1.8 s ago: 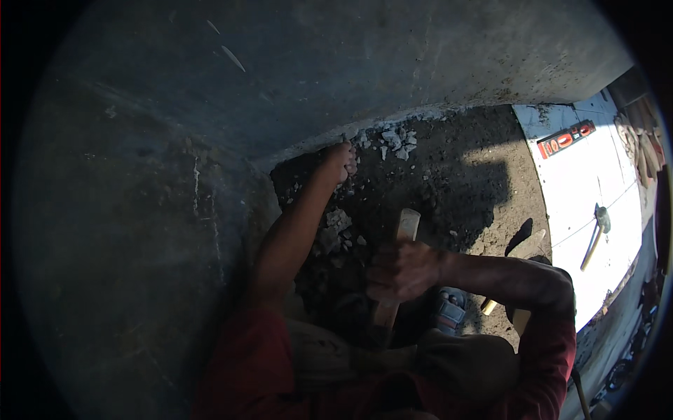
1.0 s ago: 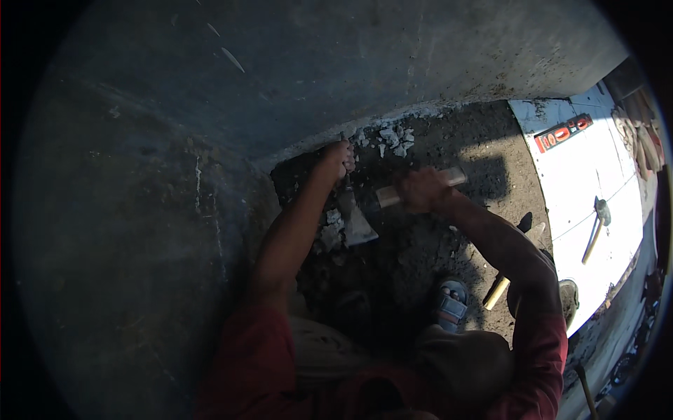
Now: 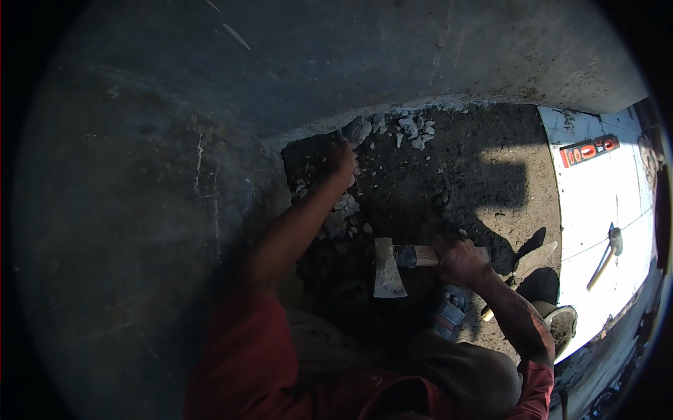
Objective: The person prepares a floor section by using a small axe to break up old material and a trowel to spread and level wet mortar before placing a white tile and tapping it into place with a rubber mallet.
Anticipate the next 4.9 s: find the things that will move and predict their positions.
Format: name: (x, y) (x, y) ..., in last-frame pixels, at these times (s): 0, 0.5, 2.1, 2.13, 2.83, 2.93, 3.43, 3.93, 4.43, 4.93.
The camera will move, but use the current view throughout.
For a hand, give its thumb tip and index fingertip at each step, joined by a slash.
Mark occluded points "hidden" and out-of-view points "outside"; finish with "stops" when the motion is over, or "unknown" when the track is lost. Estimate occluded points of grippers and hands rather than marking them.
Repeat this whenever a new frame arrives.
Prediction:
small axe with wooden handle: (419, 256) (393, 256) (384, 195) (377, 205) (390, 188) (374, 228) (384, 299) (390, 189) (365, 262) (368, 266)
thin metal chisel: (347, 157) (337, 160) (342, 159) (333, 160) (343, 157) (336, 160) (345, 155) (343, 155) (331, 156) (331, 152)
left hand: (343, 140)/(352, 147) (335, 137)/(343, 146) (334, 132)/(337, 144) (328, 133)/(331, 145) (344, 133)/(348, 146) (333, 137)/(336, 150) (348, 131)/(347, 142) (344, 130)/(347, 142) (332, 127)/(334, 139) (338, 130)/(339, 142)
right hand: (436, 266)/(431, 242) (413, 257)/(406, 239) (385, 216)/(380, 207) (384, 211)/(379, 201) (384, 230)/(376, 218) (392, 229)/(387, 218) (401, 266)/(394, 256) (397, 203)/(397, 194) (384, 251)/(382, 241) (382, 248)/(377, 237)

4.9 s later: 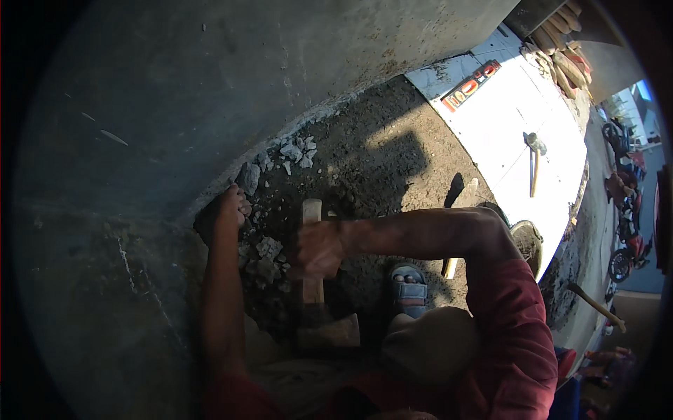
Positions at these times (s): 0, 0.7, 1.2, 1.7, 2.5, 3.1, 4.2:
small axe with wooden handle: (313, 289) (311, 309) (295, 211) (298, 248) (388, 182) (381, 172) (381, 172)
large grey concrete chunk: (249, 177) (249, 177) (249, 177) (249, 177) (249, 177) (245, 226) hidden
left hand: (235, 182)/(239, 192) (233, 184)/(234, 193) (242, 179)/(246, 188) (241, 186)/(247, 192) (257, 183)/(236, 180) (237, 222)/(232, 230) (216, 248)/(218, 251)
right hand: (315, 267)/(306, 260) (313, 273)/(302, 266) (314, 210)/(310, 203) (321, 235)/(306, 225) (395, 199)/(401, 186) (286, 163)/(280, 144) (235, 235)/(229, 232)

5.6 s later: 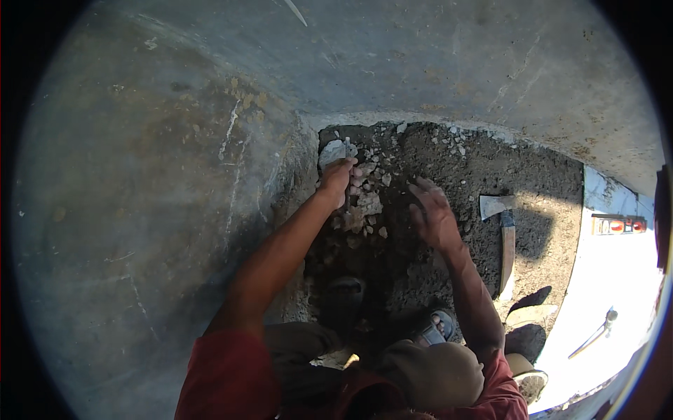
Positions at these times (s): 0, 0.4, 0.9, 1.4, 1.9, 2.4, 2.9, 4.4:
small axe with wooden handle: (508, 233) (510, 232) (509, 235) (401, 236) (373, 264) (369, 292) (396, 200) (380, 228)
thin metal chisel: (345, 163) (365, 152) (368, 150) (367, 153) (364, 156) (367, 151) (366, 151) (359, 155)
left hand: (350, 161)/(357, 163) (367, 141)/(374, 145) (373, 138)/(376, 141) (370, 138)/(375, 143) (368, 135)/(372, 142) (371, 130)/(374, 140) (369, 131)/(373, 139) (362, 131)/(366, 140)
right hand: (416, 208)/(416, 186) (508, 250)/(523, 233) (502, 243)/(511, 227) (404, 251)/(414, 224) (383, 264)/(377, 234) (381, 273)/(374, 251) (391, 240)/(395, 219) (391, 240)/(398, 223)

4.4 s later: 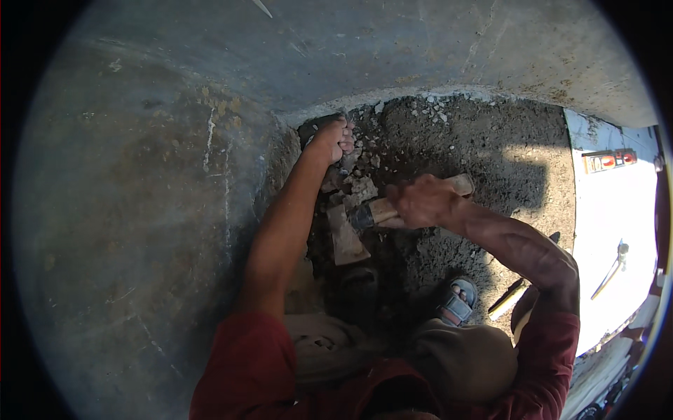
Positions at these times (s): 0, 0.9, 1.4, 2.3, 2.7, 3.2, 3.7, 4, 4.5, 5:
small axe with wooden handle: (385, 209) (395, 186) (426, 216) (487, 227) (412, 225) (409, 232) stops
trowel with wooden handle: (523, 287) (523, 287) (523, 287) (523, 287) (523, 287) (527, 282) (542, 249) (543, 216) (508, 222) (516, 237)
left hand: (345, 117)/(350, 126) (351, 113)/(358, 120) (354, 140)/(354, 148) (295, 159)/(288, 156) (303, 170)/(301, 164) (314, 181)/(305, 176) (396, 137)/(384, 139) (489, 244)/(473, 230) (463, 287)/(453, 273) (422, 280)/(406, 269)
right hand: (398, 219)/(401, 201) (393, 204)/(401, 181) (424, 236)/(440, 211) (469, 241)/(473, 233) (405, 248)/(404, 230) (504, 297)/(524, 295) (521, 268)/(529, 256) (523, 242)/(537, 226) (507, 248)/(506, 247) (589, 154)/(603, 165)

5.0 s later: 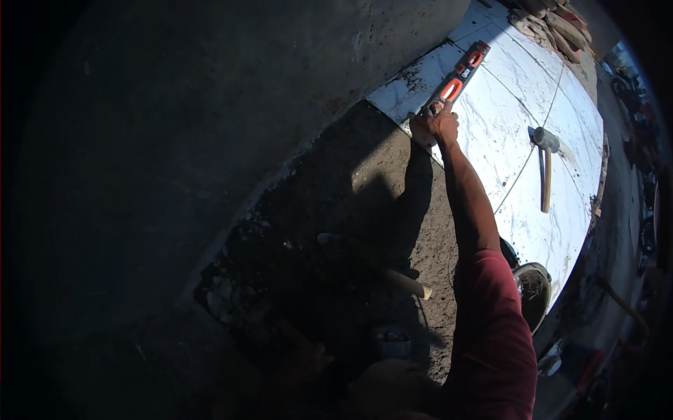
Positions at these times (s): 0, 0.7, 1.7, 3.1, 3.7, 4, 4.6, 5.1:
red and black spirit level: (455, 84) (433, 95) (445, 96) stops
rubber mallet with wooden handle: (546, 155) (546, 155) (546, 155) (546, 155) (539, 159) (534, 162) (544, 149) (506, 109)
left hand: (332, 358)/(320, 355) (331, 354)/(319, 352) (329, 342)/(317, 335) unknown
right hand: (423, 109)/(447, 100) (388, 135)/(397, 131) (461, 133)/(476, 124) (446, 172)/(453, 161) (536, 183)/(544, 182) (516, 167)/(514, 173) (518, 151)/(522, 152) (494, 115)/(489, 105)

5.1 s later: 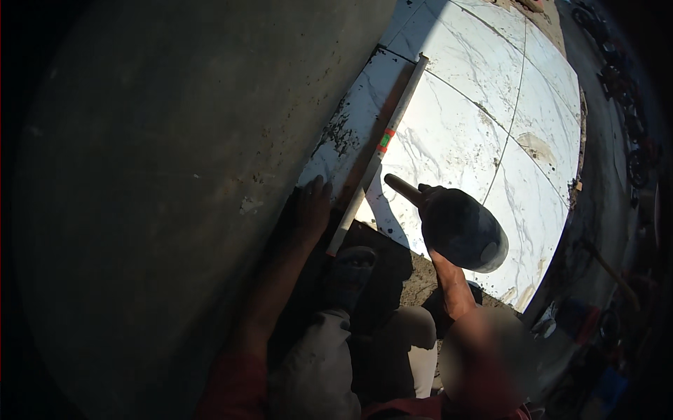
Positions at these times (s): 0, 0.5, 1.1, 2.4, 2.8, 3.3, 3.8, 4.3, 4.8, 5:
red and black spirit level: (383, 147) (375, 141) (383, 136) (383, 122) stops
rubber mallet with wooden handle: (444, 215) (437, 204) (443, 240) (391, 200) (389, 193) (433, 233) (433, 235) (395, 195) (386, 197) (386, 199)
left hand: (325, 199)/(328, 184) (329, 195)/(327, 182) (354, 215)/(347, 190) (349, 220)/(350, 203) stops
right hand: (431, 209)/(425, 197) (425, 205)/(420, 203) (431, 249)/(432, 249) (393, 217)/(398, 199) (394, 209)/(398, 196) (423, 238)/(428, 235) (422, 253)/(427, 250) (396, 222)/(403, 217) (391, 225)/(400, 222) (391, 220)/(401, 218)

